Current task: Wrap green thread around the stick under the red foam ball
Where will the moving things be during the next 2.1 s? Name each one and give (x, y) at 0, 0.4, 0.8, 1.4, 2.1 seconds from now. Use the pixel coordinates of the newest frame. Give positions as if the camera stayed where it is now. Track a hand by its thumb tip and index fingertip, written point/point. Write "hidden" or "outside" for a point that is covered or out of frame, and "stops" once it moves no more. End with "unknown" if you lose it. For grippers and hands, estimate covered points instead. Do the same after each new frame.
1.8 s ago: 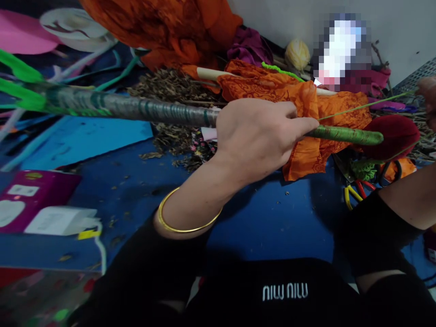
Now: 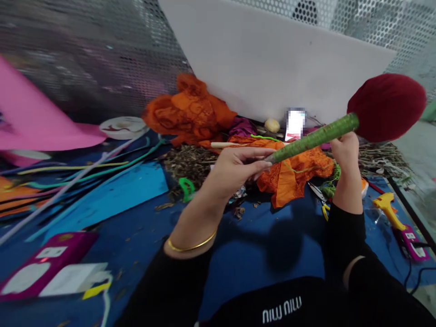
wrapped stick with red foam ball: (274, 159) (262, 149) (268, 148) (273, 155) (273, 166)
green thread: (307, 166) (274, 157) (278, 158) (283, 165) (291, 174)
left hand: (273, 165)/(277, 151) (267, 153)/(270, 139) (274, 152)/(275, 143) (278, 160)/(281, 150) (282, 167)/(287, 164)
right hand: (327, 133)/(324, 139) (271, 157)/(272, 160) (294, 156)/(286, 173) (292, 144)/(294, 167) (284, 141)/(275, 151)

